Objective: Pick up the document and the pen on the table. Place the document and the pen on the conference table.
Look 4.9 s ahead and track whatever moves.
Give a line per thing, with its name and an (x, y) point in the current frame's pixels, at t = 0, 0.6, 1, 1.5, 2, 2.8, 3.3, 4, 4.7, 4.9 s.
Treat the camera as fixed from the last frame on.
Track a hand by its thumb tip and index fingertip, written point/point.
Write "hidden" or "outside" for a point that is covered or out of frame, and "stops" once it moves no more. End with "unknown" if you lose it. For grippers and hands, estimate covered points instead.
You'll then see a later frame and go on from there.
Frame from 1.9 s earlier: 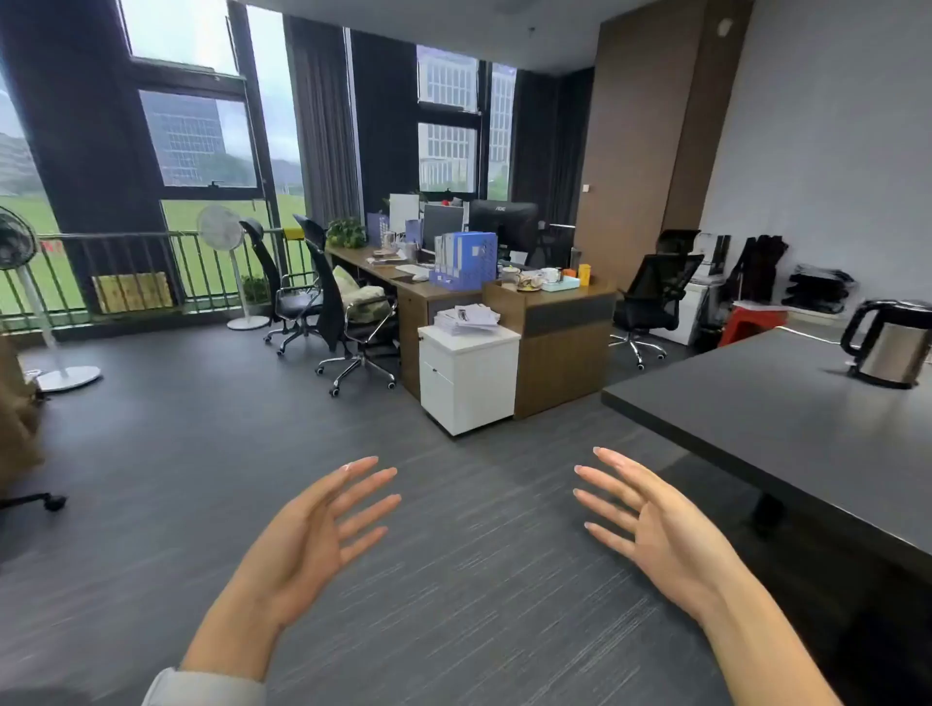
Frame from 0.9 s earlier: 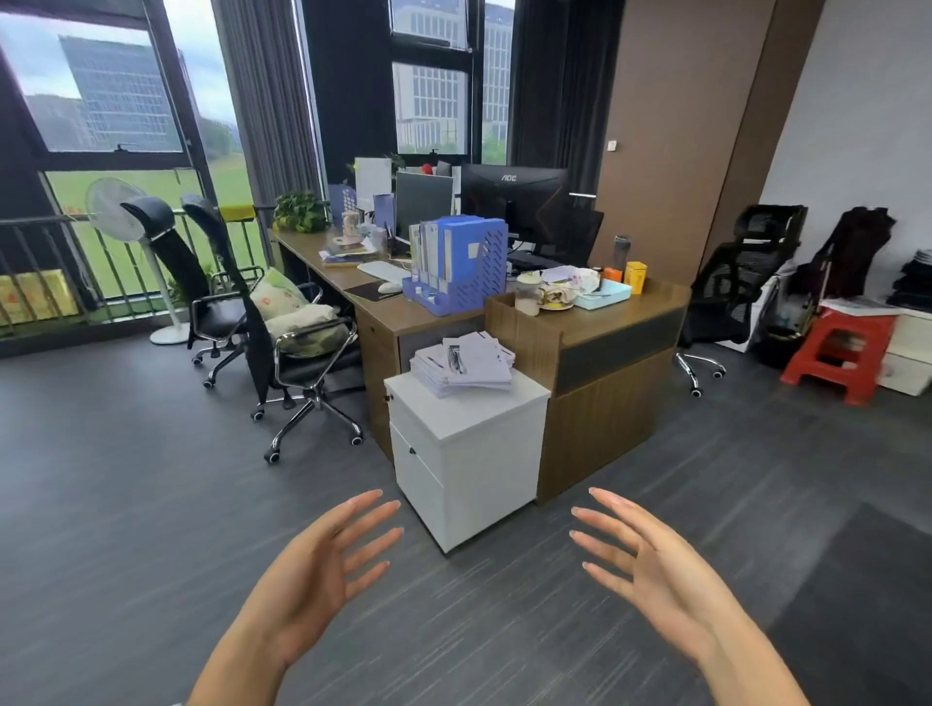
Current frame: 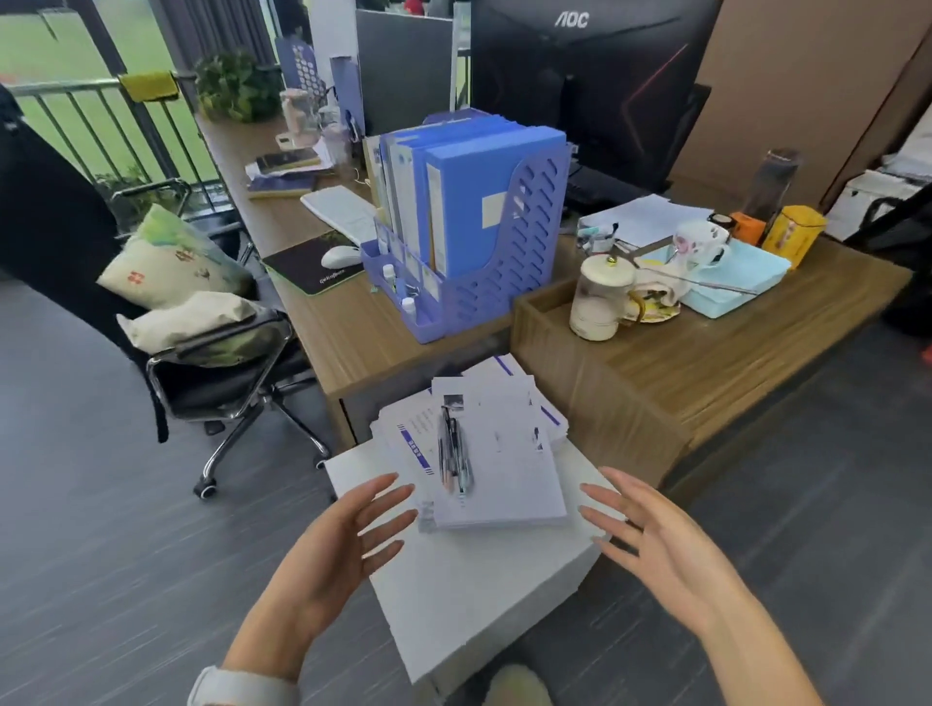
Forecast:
stack of white papers: (495, 448) (498, 439) (498, 440) (496, 440) (548, 610) hidden hidden hidden hidden hidden
bunch of pens: (453, 451) (451, 437) (448, 435) (428, 437) (423, 527) hidden hidden hidden hidden hidden
left hand: (381, 485)/(404, 474) (470, 445)/(439, 443) (464, 442)/(430, 438) (438, 451)/(434, 444) (450, 527)/(448, 530) unknown
right hand: (616, 478)/(597, 466) (534, 443)/(536, 448) (530, 445)/(527, 436) (542, 454)/(533, 449) outside/(615, 687) unknown

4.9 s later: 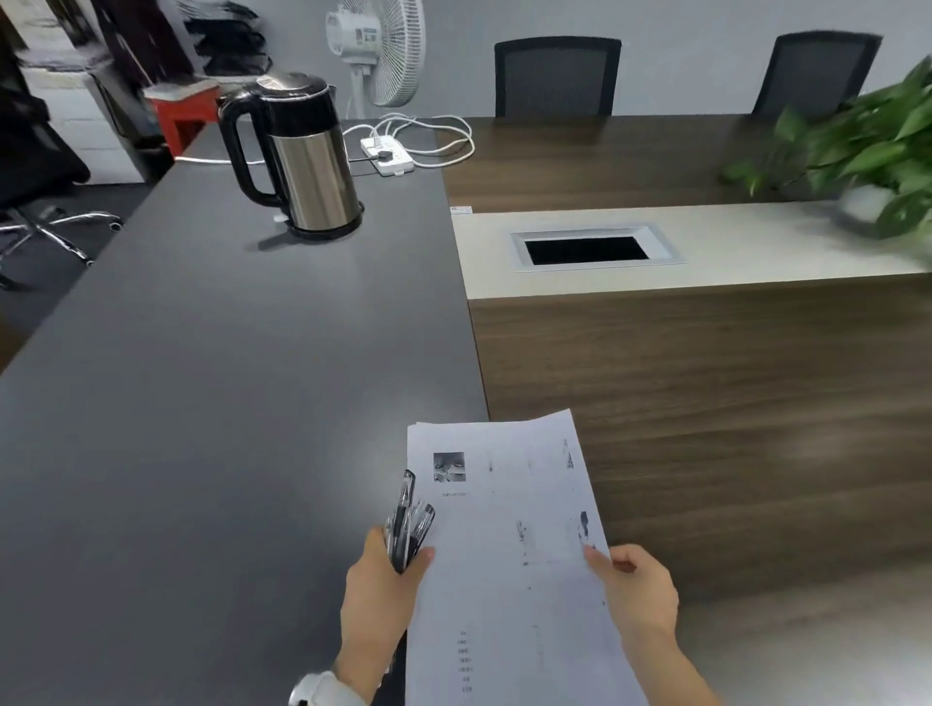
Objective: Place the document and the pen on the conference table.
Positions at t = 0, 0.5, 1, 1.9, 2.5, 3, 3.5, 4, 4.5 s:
stack of white papers: (513, 568) (534, 544) (551, 429) (551, 429) (518, 549) (475, 505) stops
bunch of pens: (406, 534) (471, 508) (730, 494) (706, 444) (462, 475) (657, 487) (695, 481) (712, 485) (721, 489)
printed sheet with a small photo: hidden (594, 530) (788, 471) (839, 459) stops
blank white sheet: hidden hidden hidden hidden hidden (635, 486) (685, 472) (703, 477) (707, 479)
left hand: (427, 546)/(406, 546) (492, 520)/(470, 500) (738, 522)/(708, 458) (712, 456)/(695, 423) (469, 489)/(459, 482) (667, 518)/(640, 443) (698, 517)/(685, 441) (713, 520)/(700, 444) (720, 522)/(706, 448)
right hand: (588, 547)/(596, 570) (683, 511)/(675, 524) (826, 468)/(850, 453) (720, 492)/(736, 466) (591, 528)/(595, 553) (702, 454)/(698, 468) (782, 464)/(801, 452) (798, 466)/(816, 454) (803, 468)/(821, 454)

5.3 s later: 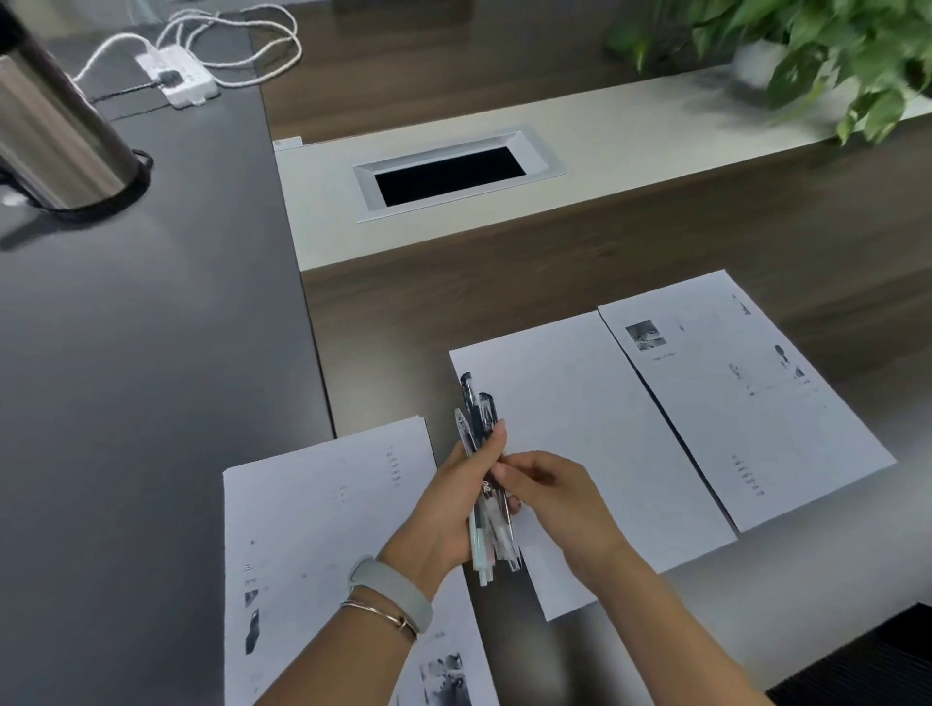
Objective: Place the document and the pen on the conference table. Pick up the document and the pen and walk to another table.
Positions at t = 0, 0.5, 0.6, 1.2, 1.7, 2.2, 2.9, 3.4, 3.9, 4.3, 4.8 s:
stack of white papers: (342, 546) (342, 546) (342, 546) (364, 606) (382, 634) outside hidden hidden outside outside outside
bunch of pens: (484, 473) (336, 499) (279, 500) (190, 611) (231, 649) outside hidden hidden outside outside outside
black gel pen: hidden (509, 425) (505, 433) (520, 480) (520, 480) (520, 480) (520, 480) hidden hidden hidden hidden
left hand: (512, 424)/(515, 438) (366, 475)/(358, 479) (318, 493)/(304, 497) (210, 615)/(205, 649) (241, 676)/(244, 663) outside unknown
right hand: (494, 466)/(488, 472) (517, 440)/(524, 449) (514, 447)/(524, 456) (425, 538)/(464, 499) (438, 592)/(461, 576) outside unknown

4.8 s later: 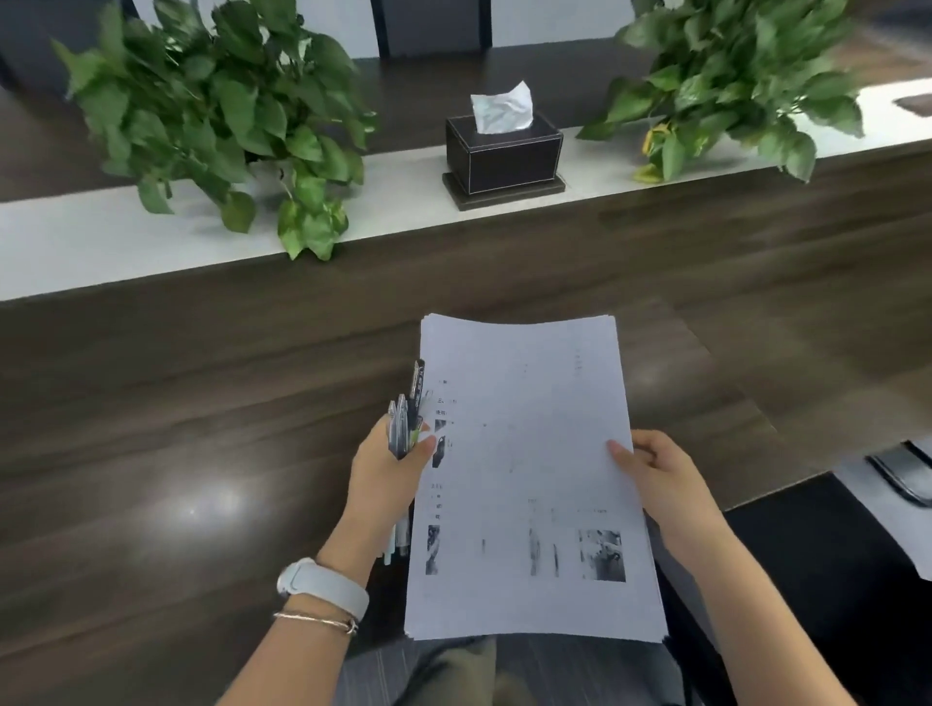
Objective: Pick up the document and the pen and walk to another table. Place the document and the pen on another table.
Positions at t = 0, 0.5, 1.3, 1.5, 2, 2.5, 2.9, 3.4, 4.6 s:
stack of white papers: (529, 473) (521, 411) (553, 400) (557, 396) (527, 372) stops
bunch of pens: (405, 429) (428, 385) (460, 388) (457, 387) (645, 327) (721, 307) (732, 311) (622, 304) (670, 346)
printed sheet with dark pictures: hidden hidden hidden hidden (674, 337) (750, 311) (757, 313) (758, 302) (758, 302)
left hand: (431, 432)/(427, 414) (442, 389)/(439, 382) (468, 392)/(470, 394) (463, 393)/(465, 399) (656, 343)/(625, 306) (729, 322)/(699, 287) (738, 325)/(708, 291) (633, 309)/(618, 306) (684, 366)/(652, 320)
right hand: (612, 439)/(608, 437) (576, 375)/(579, 378) (603, 354)/(607, 358) (608, 347)/(610, 354) (715, 300)/(711, 308) (749, 296)/(745, 297) (755, 307)/(752, 295) (669, 325)/(666, 321) (711, 329)/(727, 310)

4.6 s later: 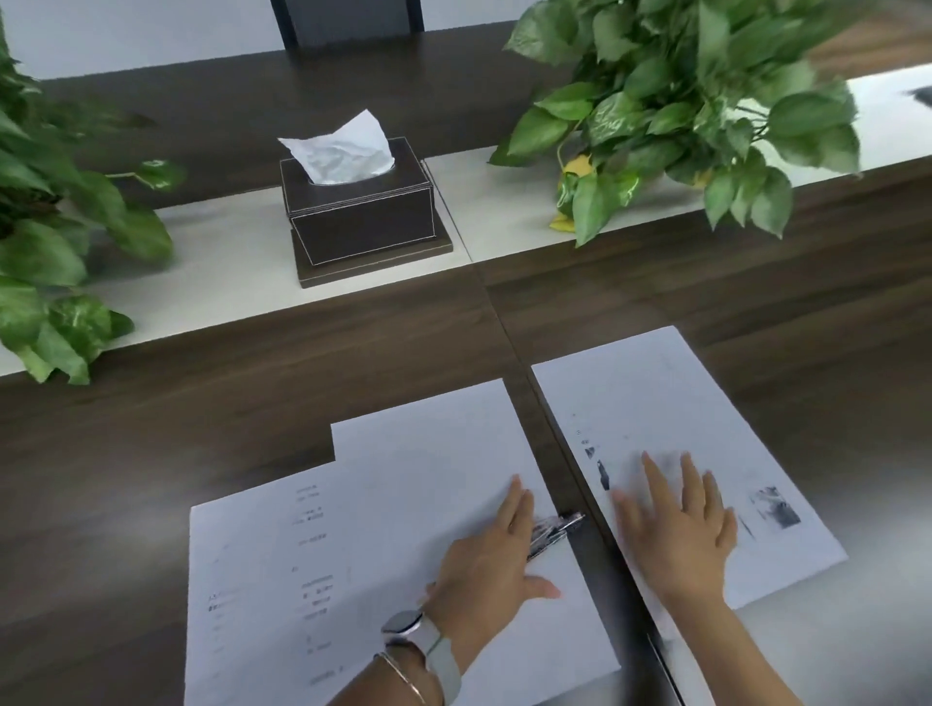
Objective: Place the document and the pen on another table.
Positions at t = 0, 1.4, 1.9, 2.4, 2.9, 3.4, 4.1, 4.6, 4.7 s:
bunch of pens: (548, 536) (502, 495) (386, 585) (135, 653) (155, 694) (191, 700) (473, 613) (452, 609) (453, 607)
printed sheet with dark pictures: (681, 469) (681, 469) (681, 469) (681, 469) (681, 469) (681, 469) (681, 469) (701, 454) (701, 449)
blank white sheet: (466, 517) (527, 513) (527, 513) (527, 513) (527, 513) (516, 549) (524, 536) (510, 529) (510, 529)
left hand: (560, 580)/(531, 483) (534, 470)/(534, 488) (403, 536)/(430, 567) (185, 637)/(177, 638) (189, 690)/(192, 681) outside/(204, 659) (496, 661)/(459, 548) (472, 655)/(439, 538) (472, 654)/(438, 537)
right hand: (618, 497)/(645, 459) (538, 521)/(529, 496) (417, 613)/(391, 611) (459, 553)/(464, 546) (474, 643)/(491, 607) outside/(468, 664) (495, 650)/(507, 610) (658, 548)/(679, 522) (660, 548)/(683, 524)

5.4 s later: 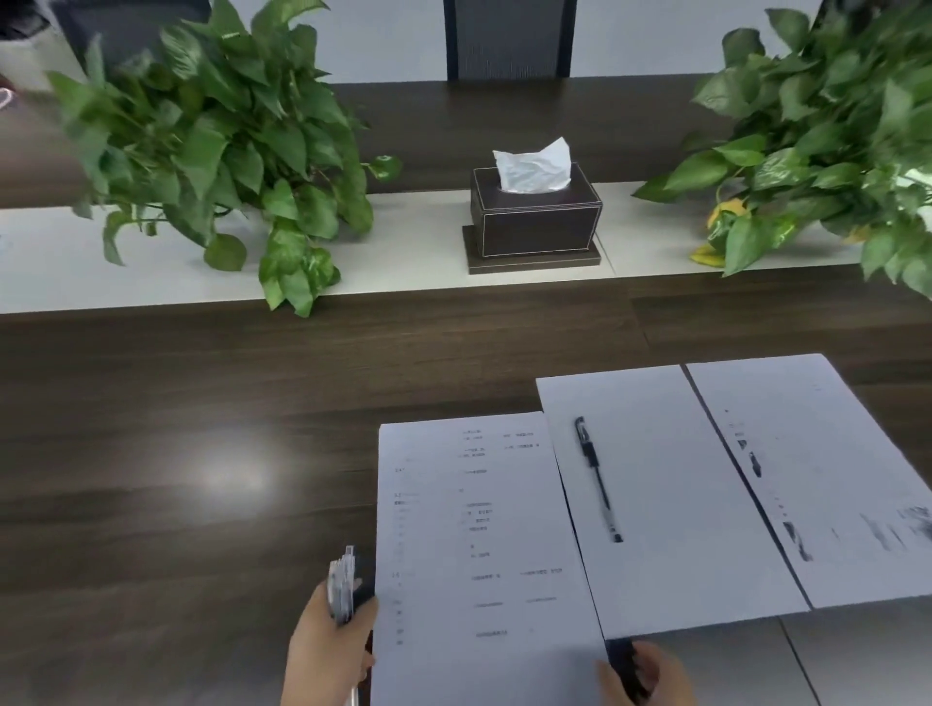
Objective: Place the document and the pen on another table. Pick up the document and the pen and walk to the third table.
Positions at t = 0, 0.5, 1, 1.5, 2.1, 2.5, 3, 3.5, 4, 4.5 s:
stack of white papers: (481, 560) (445, 570) (429, 566) outside hidden hidden hidden hidden outside outside
bunch of pens: (342, 590) (337, 599) (318, 593) outside hidden hidden hidden outside outside outside
left hand: (372, 603)/(355, 572) (354, 610)/(356, 594) (342, 595)/(342, 578) outside unknown
right hand: (589, 675)/(612, 651) (502, 644)/(551, 645) (519, 607)/(511, 618) outside unknown

